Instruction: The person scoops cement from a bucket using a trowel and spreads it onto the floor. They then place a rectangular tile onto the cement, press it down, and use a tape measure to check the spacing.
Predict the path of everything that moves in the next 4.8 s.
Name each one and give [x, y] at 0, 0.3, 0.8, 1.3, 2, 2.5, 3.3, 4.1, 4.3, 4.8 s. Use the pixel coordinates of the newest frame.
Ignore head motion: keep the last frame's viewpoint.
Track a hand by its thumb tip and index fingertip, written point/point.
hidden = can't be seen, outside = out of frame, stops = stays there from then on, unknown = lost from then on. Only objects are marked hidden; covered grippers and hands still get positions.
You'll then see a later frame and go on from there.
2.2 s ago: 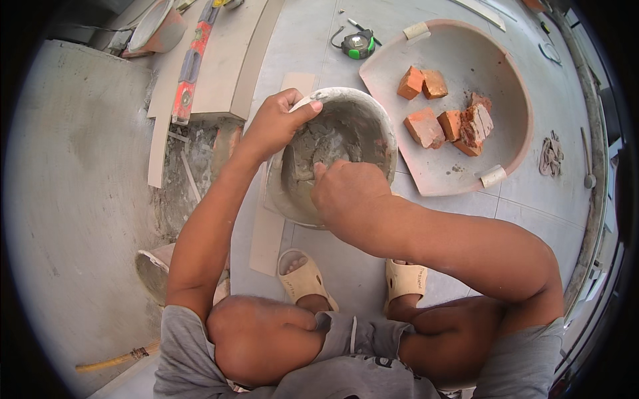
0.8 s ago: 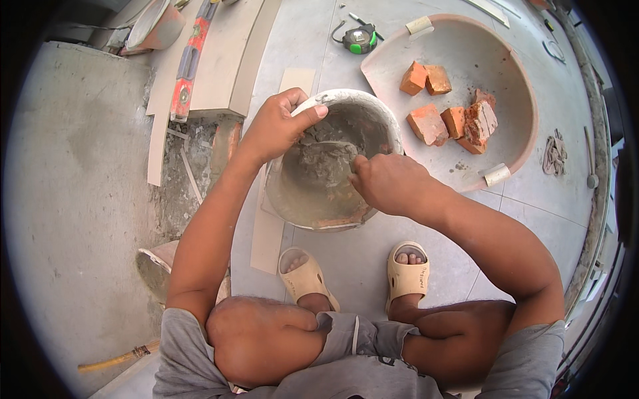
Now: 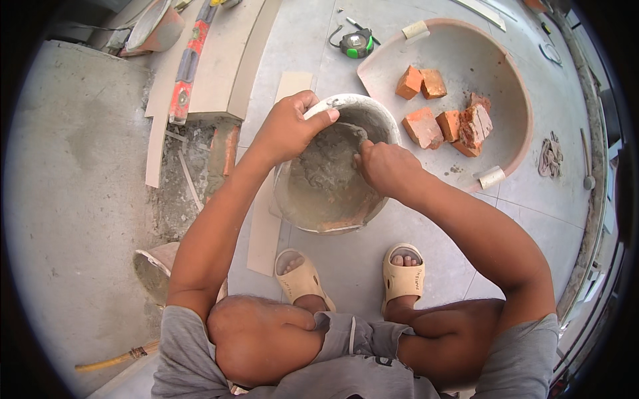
wooden-handled trowel: [361, 142] [359, 160] [347, 154] [351, 166] [347, 161] [371, 144] [380, 181] [357, 203] [364, 178] [328, 187]
left hand: [330, 112]/[316, 118] [318, 115]/[305, 121] [324, 118]/[310, 126] [329, 113]/[314, 119] [328, 109]/[312, 120] [344, 117]/[327, 126] [336, 125]/[322, 133] [344, 121]/[328, 126] [340, 120]/[324, 125] [342, 116]/[326, 122]
right hand: [362, 160]/[374, 164] [356, 165]/[377, 179] [351, 169]/[366, 173] [360, 187]/[370, 185] [372, 181]/[368, 163] [376, 172]/[376, 176] [386, 197]/[389, 197] [351, 215]/[361, 221] [367, 207]/[375, 200] [357, 196]/[351, 184]

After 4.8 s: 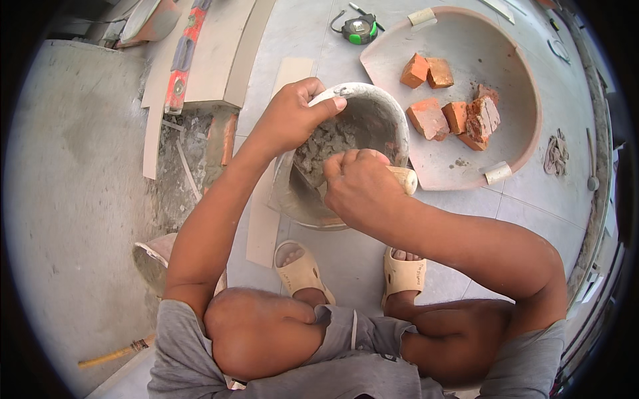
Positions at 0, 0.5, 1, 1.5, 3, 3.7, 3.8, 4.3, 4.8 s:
wooden-handled trowel: [327, 180] [362, 149] [362, 157] [364, 155] [364, 176] [367, 177] [367, 174] [370, 169] [373, 159]
left hand: [343, 105]/[326, 112] [328, 111]/[314, 118] [325, 110]/[311, 119] [315, 109]/[304, 119] [327, 108]/[309, 119] [341, 116]/[325, 122] [340, 113]/[324, 120] [341, 117]/[327, 117] [334, 111]/[317, 118]
right hand: [357, 190]/[352, 177] [369, 173]/[377, 174] [373, 191]/[376, 183] [374, 199]/[383, 188] [369, 209]/[384, 209] [365, 203]/[379, 203] [365, 206]/[378, 206] [384, 203]/[389, 204] [375, 185]/[393, 197]

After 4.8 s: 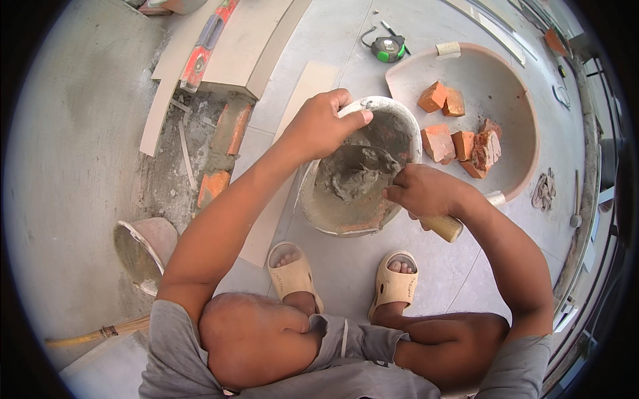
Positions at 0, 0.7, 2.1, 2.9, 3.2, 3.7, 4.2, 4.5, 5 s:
white mortar bucket: [359, 166] [360, 166] [365, 167] [361, 167] [331, 149] [325, 144] [323, 143] [326, 144] [339, 144]
wooden-handled trowel: [393, 172] [381, 175] [393, 178] [387, 181] [393, 174] [405, 189] [424, 153] [401, 179] [434, 187]
left hand: [368, 120]/[347, 124] [373, 118]/[353, 120] [380, 116]/[360, 118] [370, 113]/[350, 119] [315, 94]/[300, 101] [303, 88]/[289, 93] [305, 87]/[289, 91] [307, 88]/[292, 92] [338, 84]/[318, 79]
right hand: [392, 196]/[405, 210] [375, 186]/[390, 200] [388, 205]/[399, 211] [388, 191]/[401, 211] [404, 203]/[412, 189] [413, 198]/[419, 191] [436, 186]/[439, 183] [414, 189]/[427, 206] [459, 209]/[462, 202]

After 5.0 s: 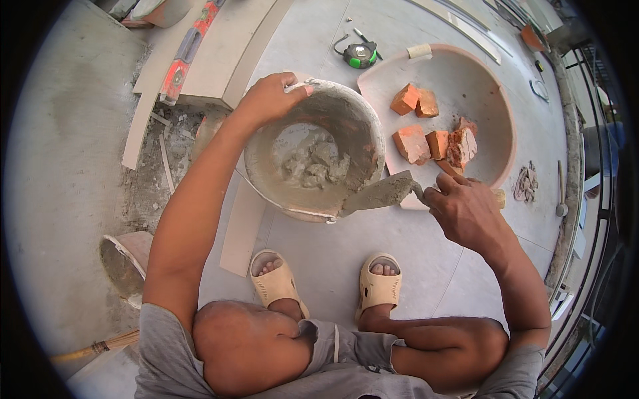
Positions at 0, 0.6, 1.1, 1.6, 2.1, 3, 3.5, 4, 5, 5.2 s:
white mortar bucket: [313, 151] [333, 156] [336, 160] [333, 158] [333, 159] [333, 161] [337, 165] [336, 165] [341, 170] [338, 170]
wooden-handled trowel: [409, 187] [360, 174] [339, 186] [342, 170] [331, 182] [346, 180] [357, 170] [358, 175] [364, 178] [358, 188]
left hand: [310, 92]/[292, 87] [344, 98]/[323, 86] [347, 103]/[321, 90] [343, 103]/[316, 93] [330, 104]/[308, 99] [339, 108]/[320, 99] [352, 111]/[334, 105] [347, 110]/[329, 105] [362, 120]/[340, 108] [357, 118]/[334, 111]
right hand: [436, 207]/[439, 199] [371, 192]/[374, 195] [351, 204]/[357, 204] [354, 193]/[357, 194] [346, 208]/[343, 204] [370, 203]/[364, 186] [375, 188]/[375, 181] [378, 200]/[384, 199] [367, 193]/[381, 198] [380, 217]/[381, 218]

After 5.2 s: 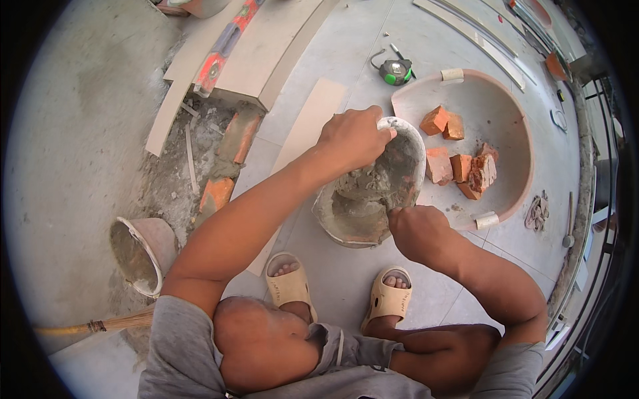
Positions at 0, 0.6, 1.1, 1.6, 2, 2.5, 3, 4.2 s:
white mortar bucket: [369, 183] [374, 183] [373, 180] [370, 182] [370, 179] [373, 180] [372, 182] [337, 155]
wooden-handled trowel: [385, 201] [404, 192] [396, 197] [401, 196] [402, 209] [401, 220] [398, 206] [392, 192]
left hand: [394, 135]/[371, 125] [398, 136]/[375, 125] [398, 133]/[376, 119] [391, 133]/[368, 119] [391, 128]/[368, 116] [392, 128]/[368, 113] [394, 135]/[370, 125] [318, 102]/[306, 105]
right hand: [404, 232]/[403, 233] [399, 197]/[408, 217] [406, 233]/[410, 229] [396, 223]/[407, 226] [414, 240]/[413, 240] [419, 252]/[418, 248] [418, 235]/[412, 233] [404, 211]/[408, 202]

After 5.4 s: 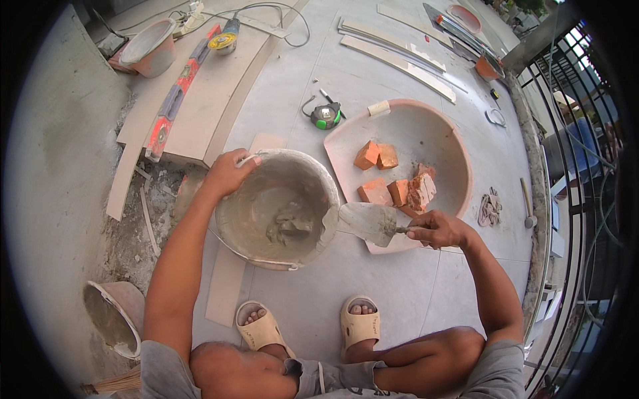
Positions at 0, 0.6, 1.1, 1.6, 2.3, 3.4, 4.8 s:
wooden-handled trowel: [389, 227] [410, 194] [422, 172] stops
black and white marker: [332, 102] [332, 102] [329, 95] [264, 158] [311, 209] [289, 161] [289, 73]
left hand: [257, 160]/[247, 162] [203, 201]/[197, 202] [173, 313]/[165, 310] [204, 274]/[188, 259] [272, 262]/[265, 259] [274, 245]/[251, 224] [234, 305]/[209, 291]
right hand: [410, 236]/[413, 237] [352, 111]/[356, 109] [335, 99]/[336, 98] [275, 164]/[268, 154] [319, 212]/[314, 197] [308, 131]/[302, 144] [346, 254]/[347, 249]

